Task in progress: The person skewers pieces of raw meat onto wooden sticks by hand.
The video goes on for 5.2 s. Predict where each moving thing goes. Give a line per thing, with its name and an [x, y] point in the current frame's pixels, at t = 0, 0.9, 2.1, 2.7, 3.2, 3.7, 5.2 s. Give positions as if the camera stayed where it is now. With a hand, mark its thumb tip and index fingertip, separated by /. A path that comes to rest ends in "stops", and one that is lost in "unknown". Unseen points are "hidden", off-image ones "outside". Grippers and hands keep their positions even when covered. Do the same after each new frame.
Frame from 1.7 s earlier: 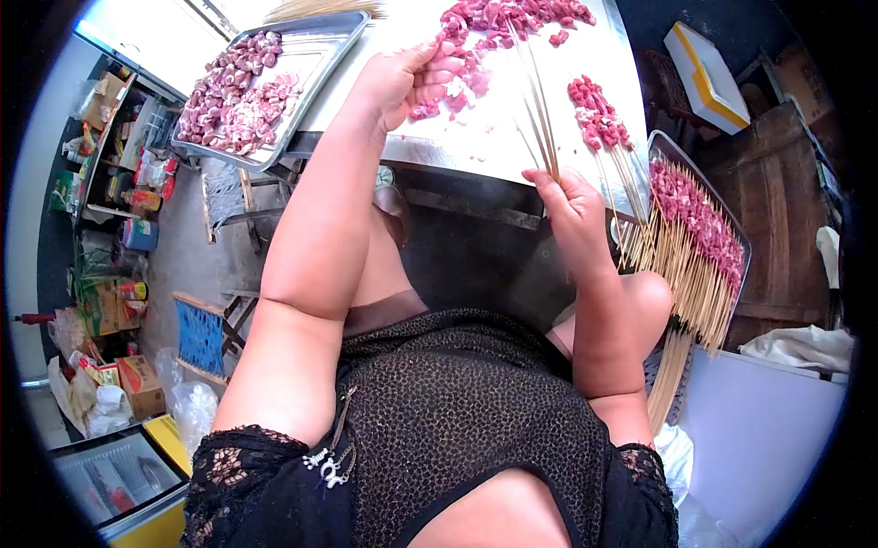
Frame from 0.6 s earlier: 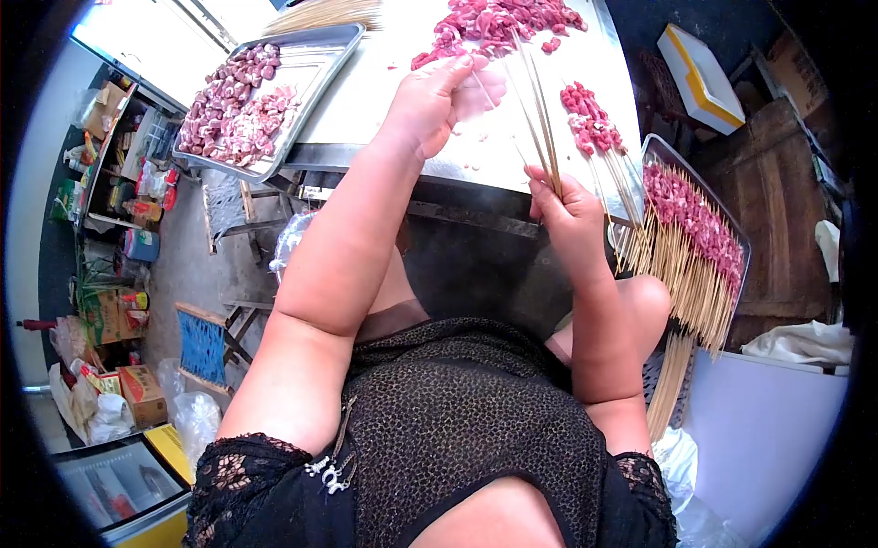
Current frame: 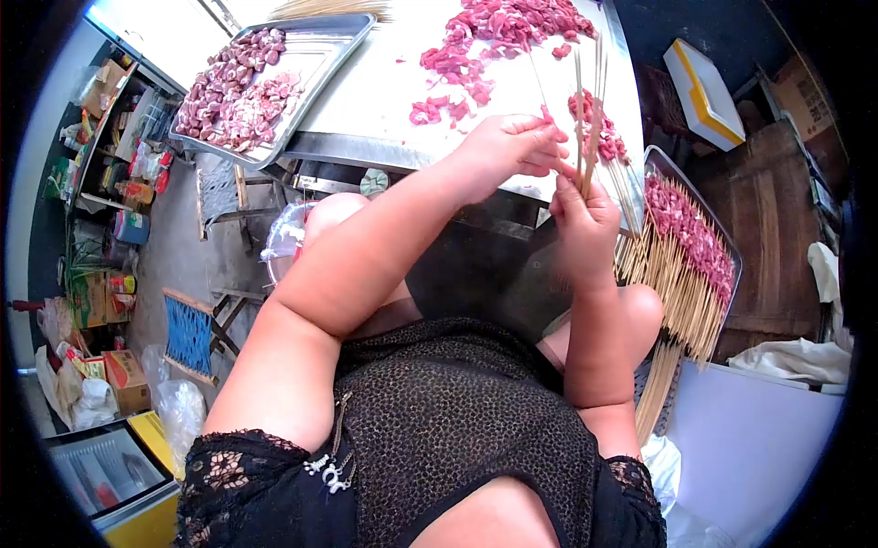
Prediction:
bunch of wooden skewers: [590, 148] [584, 152] [556, 151] [558, 153] [563, 145] [566, 144] [552, 148]
single wooden skewer: [547, 115] [546, 133] [519, 139] [520, 145] [525, 133] [528, 134] [511, 133]
piece of raw meat: [547, 116] [544, 127] [517, 136] [518, 142] [522, 130] [525, 132] [510, 129]
pale fatty piece of raw meat: hidden [439, 81] [472, 61] [475, 69] [478, 59] [463, 42] [484, 56]
left hand: [547, 125]/[554, 131] [439, 88]/[438, 84] [471, 50]/[477, 45] [474, 57]/[477, 53] [486, 63]/[491, 60] [456, 40]/[499, 74] [479, 57]/[502, 64]
right hand: [560, 180]/[554, 164] [562, 185]/[555, 169] [543, 190]/[537, 178] [549, 191]/[542, 180] [543, 184]/[535, 171] [547, 185]/[539, 173] [528, 184]/[516, 173]

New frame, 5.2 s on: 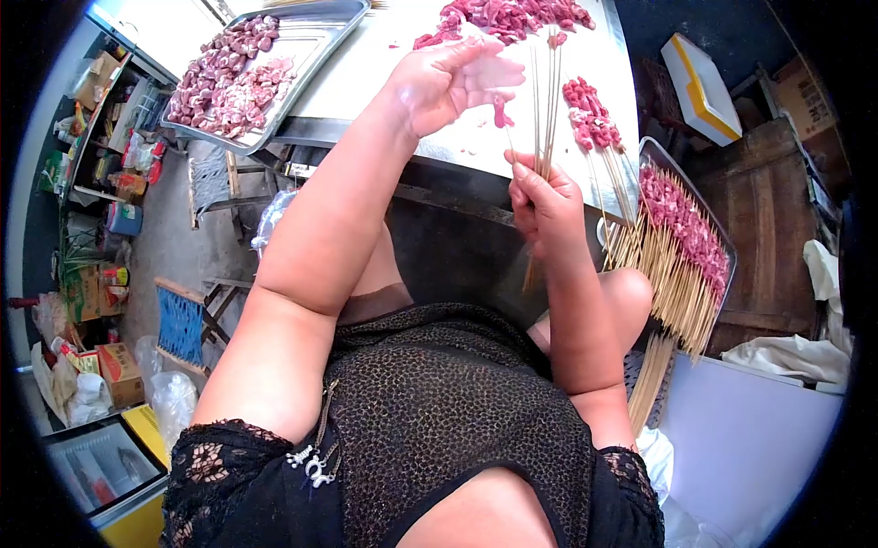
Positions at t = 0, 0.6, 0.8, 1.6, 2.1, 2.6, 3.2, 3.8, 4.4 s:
bunch of wooden skewers: [545, 132] [548, 141] [547, 142] [542, 135] [537, 130] [558, 120] [553, 131] [550, 133] [543, 132]
pale fatty piece of raw meat: [477, 40] [473, 47] [475, 45] [480, 49] [476, 51] [496, 76] [460, 43] [471, 57] [469, 54]
left hand: [472, 39]/[496, 47] [464, 37]/[480, 38] [467, 41]/[484, 41] [462, 40]/[483, 42] [462, 43]/[477, 45] [496, 62]/[533, 66] [437, 29]/[482, 33] [458, 45]/[471, 33] [450, 40]/[476, 43]
right hand: [521, 167]/[508, 157] [527, 173]/[526, 156] [524, 172]/[524, 156] [512, 167]/[504, 154] [509, 168]/[492, 157] [523, 154]/[513, 141] [523, 170]/[513, 156] stops

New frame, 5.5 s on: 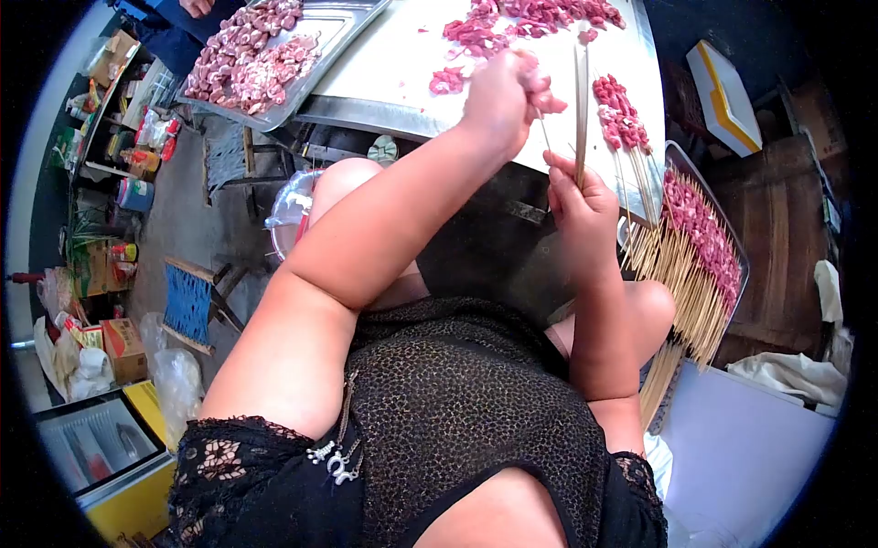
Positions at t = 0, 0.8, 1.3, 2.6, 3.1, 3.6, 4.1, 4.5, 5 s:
bunch of wooden skewers: [582, 133] [628, 132] [606, 135] [580, 134] [586, 137] [579, 140] [580, 139] [586, 133] [600, 136]
single wooden skewer: [539, 114] [586, 107] [563, 112] [537, 120] [540, 118] [539, 118] [538, 121] [536, 116] [551, 113]
piece of raw meat: [538, 105] [586, 109] [563, 113] [537, 121] [540, 118] [539, 118] [538, 121] [535, 115] [550, 111]
pale fatty piece of raw meat: [531, 82] [584, 84] [560, 89] [531, 99] [534, 95] [527, 100] [529, 102] [532, 99] [547, 100]
piece of raw meat: hidden [489, 42] [476, 52] [493, 7] [493, 12] [490, 13] [503, 33] [520, 42] [532, 62]
left hand: [525, 61]/[533, 67] [474, 39]/[476, 34] [471, 54]/[465, 51] [477, 9]/[500, 13] [495, 21]/[518, 32] [474, 9]/[494, 18] [489, 21]/[505, 28] [515, 36]/[529, 45] [482, 111]/[478, 100]
right hand: [556, 171]/[547, 158] [592, 165]/[583, 149] [577, 169]/[565, 155] [563, 176]/[555, 166] [568, 175]/[560, 162] [568, 172]/[567, 163] [562, 175]/[555, 163] [558, 173]/[545, 163] [573, 170]/[565, 157]

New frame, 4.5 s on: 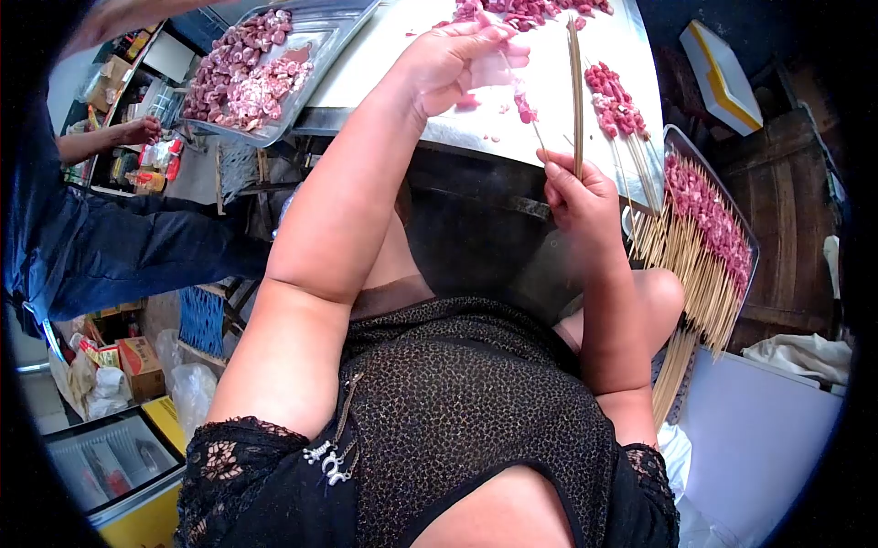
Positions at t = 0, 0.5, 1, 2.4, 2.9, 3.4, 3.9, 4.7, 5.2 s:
bunch of wooden skewers: [578, 123] [593, 126] [580, 129] [577, 127] [583, 127] [645, 157] [706, 196] [564, 103] [586, 118]
single wooden skewer: [527, 111] [541, 106] [526, 118] [523, 100] [528, 98] [621, 113] [608, 115] stops
piece of raw meat: [525, 110] [539, 105] [524, 116] [522, 99] [529, 98] [624, 118] [609, 119] stops
piece of raw meat: [502, 38] [517, 57] [496, 70] [508, 67] hidden hidden hidden hidden hidden
piece of raw meat: [466, 101] [472, 95] [447, 15] [497, 30] [516, 46] hidden hidden hidden hidden
piece of raw meat: hidden hidden hidden hidden hidden hidden [423, 22] [443, 32] [486, 13]
left hand: [496, 32]/[512, 40] [474, 111]/[469, 100] [444, 10]/[462, 10] [486, 23]/[511, 28] [490, 13]/[528, 33] outside outside/[432, 3] [440, 21]/[448, 33] [474, 8]/[498, 19]
right hand: [552, 166]/[539, 158] [568, 162]/[559, 150] [559, 173]/[549, 159] [557, 166]/[549, 151] [559, 173]/[551, 153] [622, 163]/[618, 141] [649, 232]/[626, 221] [564, 134]/[545, 145] [567, 145]/[566, 141]

